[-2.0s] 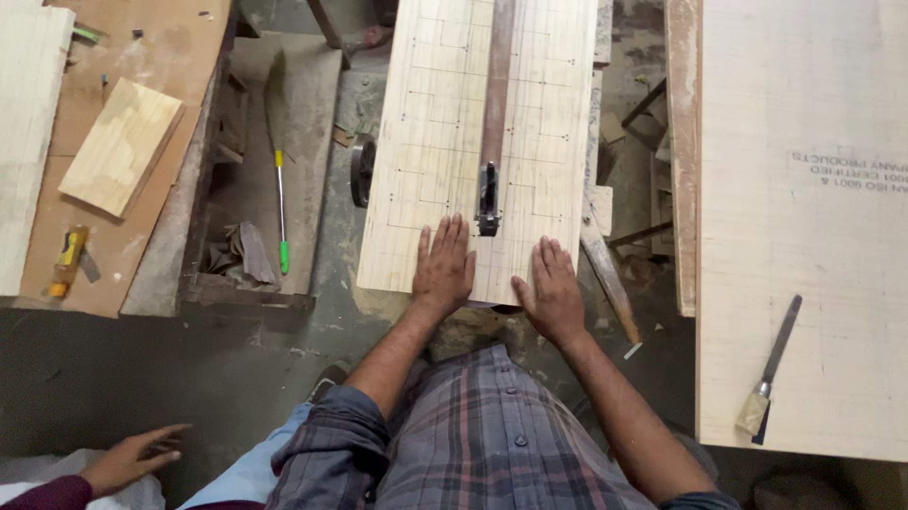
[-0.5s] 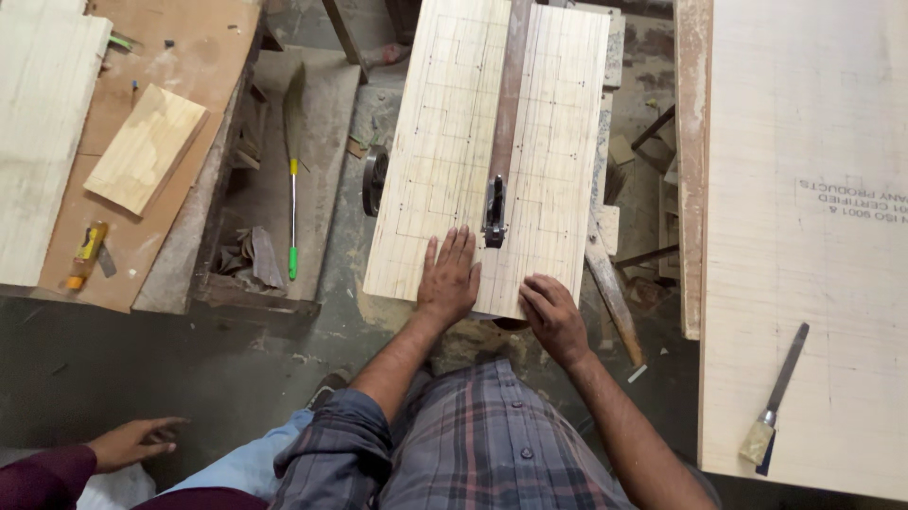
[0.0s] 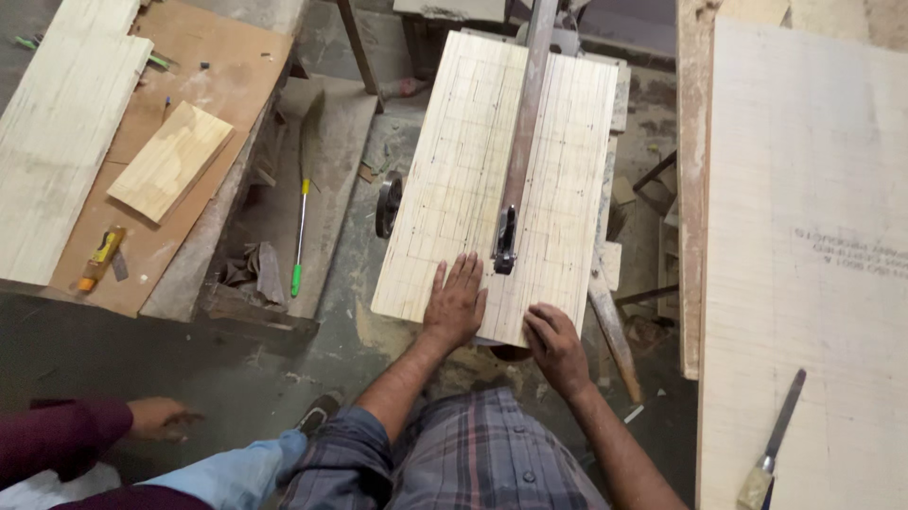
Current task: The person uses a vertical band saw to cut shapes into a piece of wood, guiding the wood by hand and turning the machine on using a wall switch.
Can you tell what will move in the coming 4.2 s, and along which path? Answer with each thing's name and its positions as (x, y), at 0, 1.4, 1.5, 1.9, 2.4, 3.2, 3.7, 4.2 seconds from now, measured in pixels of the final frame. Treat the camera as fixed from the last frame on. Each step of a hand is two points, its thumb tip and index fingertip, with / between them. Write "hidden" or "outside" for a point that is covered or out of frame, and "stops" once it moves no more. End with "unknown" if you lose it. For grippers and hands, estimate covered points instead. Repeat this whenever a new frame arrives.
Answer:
wooden board with pencil markings: (499, 191) (513, 229) (516, 243) (492, 232) stops
left hand: (484, 293)/(478, 259) (364, 189)/(367, 192) (349, 159)/(352, 164) (300, 90)/(299, 100) outside outside outside outside
right hand: (527, 330)/(529, 315) (454, 282)/(487, 276) (455, 290)/(487, 281) (413, 212)/(446, 210) (435, 76)/(456, 76) outside outside (436, 74)/(435, 79)

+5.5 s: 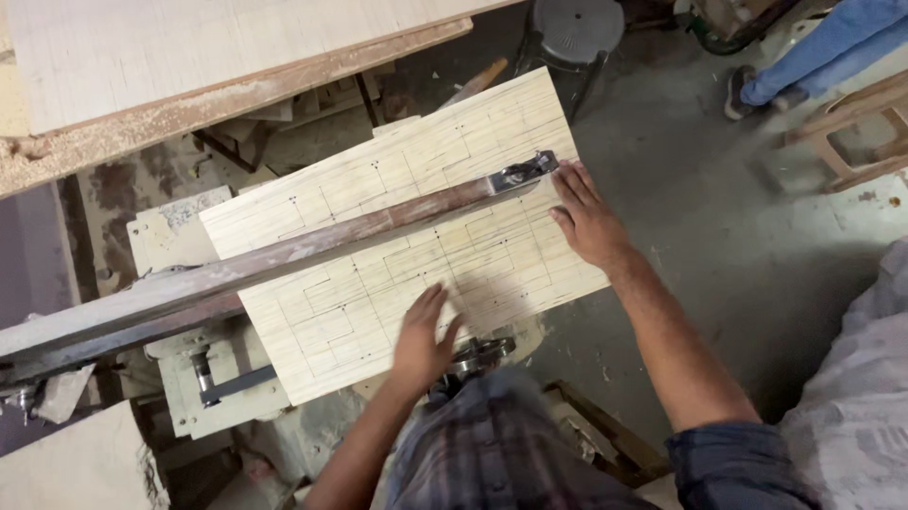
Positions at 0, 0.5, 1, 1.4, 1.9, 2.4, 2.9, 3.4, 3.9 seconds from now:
wooden board with pencil markings: (411, 238) (420, 256) (423, 247) (380, 231) (334, 225) (354, 231) (358, 234) (364, 210) (407, 104)
wooden saw lever handle: (475, 84) (475, 84) (475, 84) (475, 84) (475, 84) (480, 73) (477, 81) (519, 63) (519, 63)
left hand: (462, 318)/(445, 289) (519, 267)/(490, 225) (522, 264)/(487, 291) (515, 245)/(492, 254) (505, 248)/(496, 288) (516, 169)/(493, 207) (512, 172)/(490, 208) (515, 172)/(484, 202) (498, 179)/(463, 207)
right hand: (551, 213)/(556, 175) (541, 146)/(557, 114) (510, 100)/(528, 73) (515, 72)/(523, 60) (491, 116)/(494, 97) (504, 85)/(499, 61) (494, 84)/(502, 82) (478, 100)/(476, 104) (560, 106)/(542, 120)

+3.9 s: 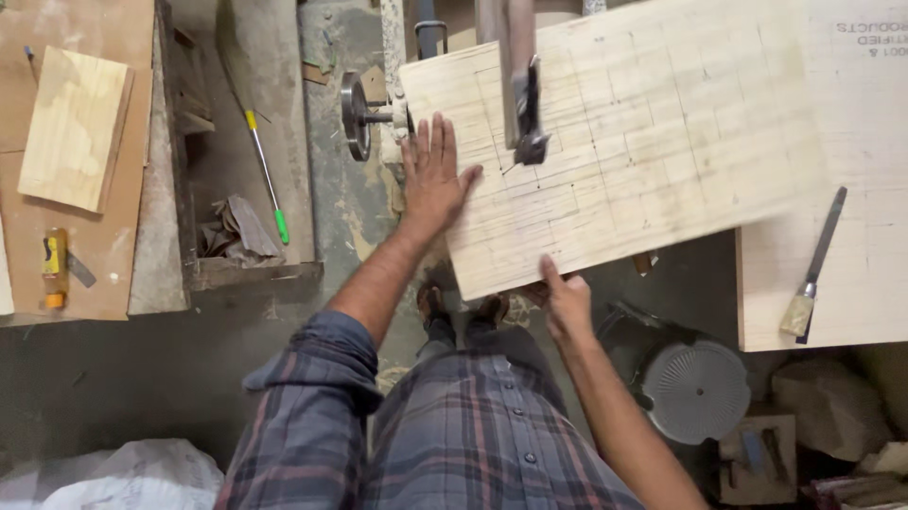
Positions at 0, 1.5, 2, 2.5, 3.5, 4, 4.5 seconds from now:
wooden board with pencil markings: (617, 142) (600, 132) (603, 130) (598, 130) (600, 125) stops
left hand: (480, 169)/(445, 119) (448, 170)/(411, 139) (446, 170)/(409, 139) (446, 172)/(409, 142) (447, 202)/(413, 172) stops
right hand: (570, 252)/(562, 244) (753, 220)/(716, 200) (756, 217)/(717, 194) (750, 217)/(713, 194) (757, 210)/(714, 184) (756, 212)/(712, 186) (729, 197)/(706, 183)

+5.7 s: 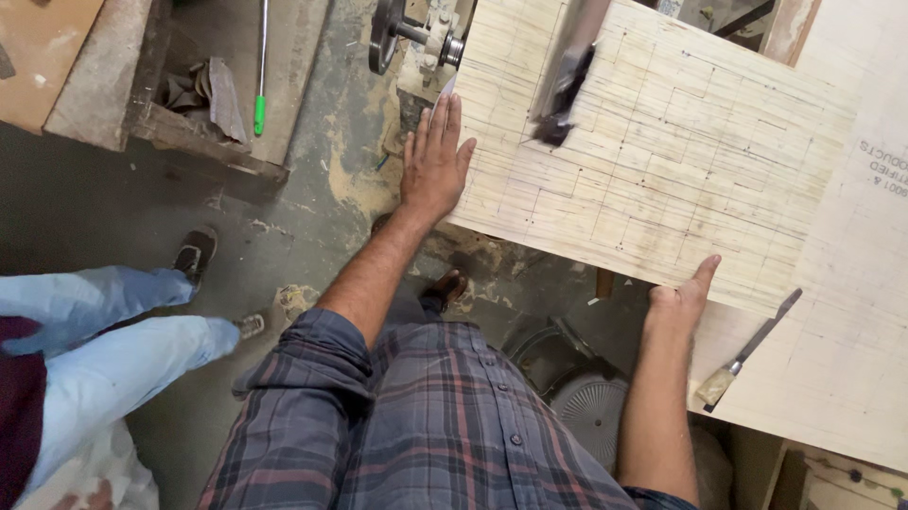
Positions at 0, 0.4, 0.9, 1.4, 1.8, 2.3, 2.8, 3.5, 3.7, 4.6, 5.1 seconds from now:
wooden board with pencil markings: (650, 139) (650, 133) (650, 131) (651, 129) (651, 127) (653, 125) (652, 124) (652, 120) (654, 119) (660, 117) (661, 112)
left hand: (473, 143)/(454, 98) (473, 142)/(452, 96) (474, 137)/(453, 90) (475, 134)/(456, 88) (474, 132)/(456, 86) (475, 129)/(455, 84) (475, 126)/(456, 80) (477, 118)/(458, 71) (476, 117)/(457, 69) (479, 115)/(461, 68) (481, 106)/(463, 58)
right hand: (719, 256)/(701, 237) (723, 248)/(706, 229) (723, 248)/(704, 228) (724, 247)/(706, 229) (725, 244)/(708, 225) (727, 241)/(708, 222) (730, 238)/(710, 218) (727, 237)/(709, 218) (731, 234)/(709, 214) (737, 231)/(715, 208) (737, 227)/(714, 202)

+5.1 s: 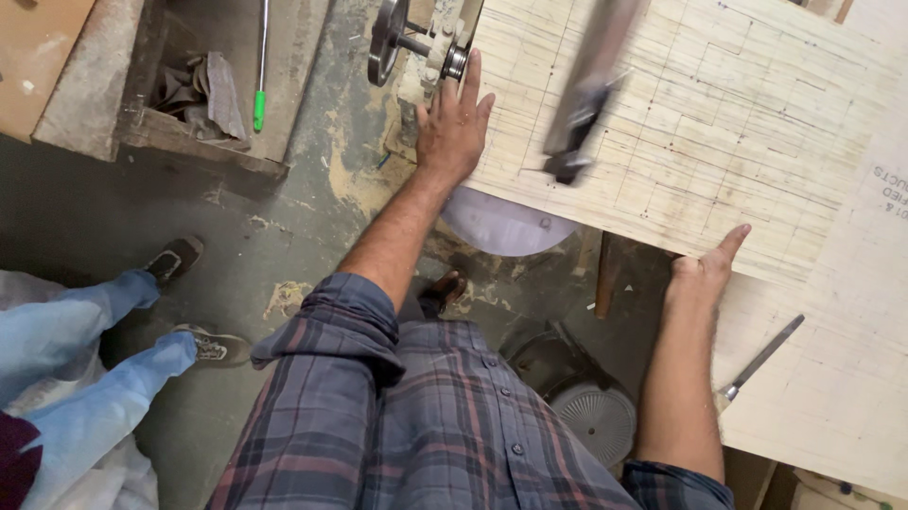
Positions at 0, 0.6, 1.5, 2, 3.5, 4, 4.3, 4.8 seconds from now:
wooden board with pencil markings: (675, 109) (678, 106) (673, 136) (663, 209) (573, 300) stops
left hand: (491, 101)/(473, 52) (491, 102)/(472, 51) (499, 91)/(497, 40) (514, 77)/(490, 27) (523, 112)/(530, 68) (526, 122)/(529, 77) stops
right hand: (750, 227)/(726, 201) (759, 216)/(728, 192) (780, 244)/(833, 259) (738, 343)/(714, 363) (629, 479)/(602, 456) (582, 499)/(643, 481) (642, 494)/(620, 458) (586, 484)/(634, 472)

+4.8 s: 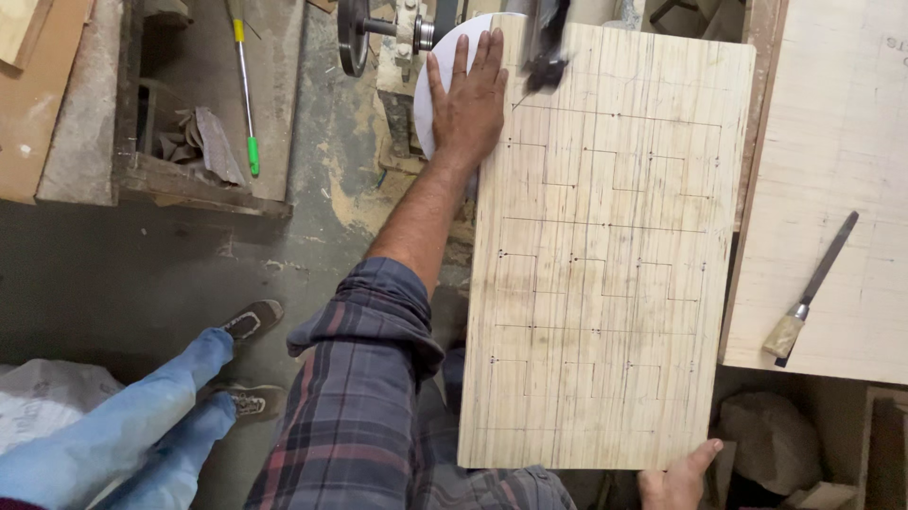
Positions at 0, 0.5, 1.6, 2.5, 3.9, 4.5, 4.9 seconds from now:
wooden board with pencil markings: (602, 248) (588, 248) (582, 243) (592, 226) outside outside outside
wooden saw lever handle: hidden hidden hidden hidden (626, 185) (639, 157) (626, 164)
left hand: (502, 77)/(496, 33) (502, 74)/(495, 29) (495, 66)/(489, 21) (495, 56)/(484, 10) (467, 98)/(453, 43) (462, 104)/(449, 51) (442, 102)/(428, 49)
right hand: (653, 447)/(704, 427) (637, 441)/(681, 419) (640, 436)/(674, 412) (656, 416)/(692, 396) (645, 204)/(635, 186) (642, 180)/(624, 193) (499, 76)/(529, 7)

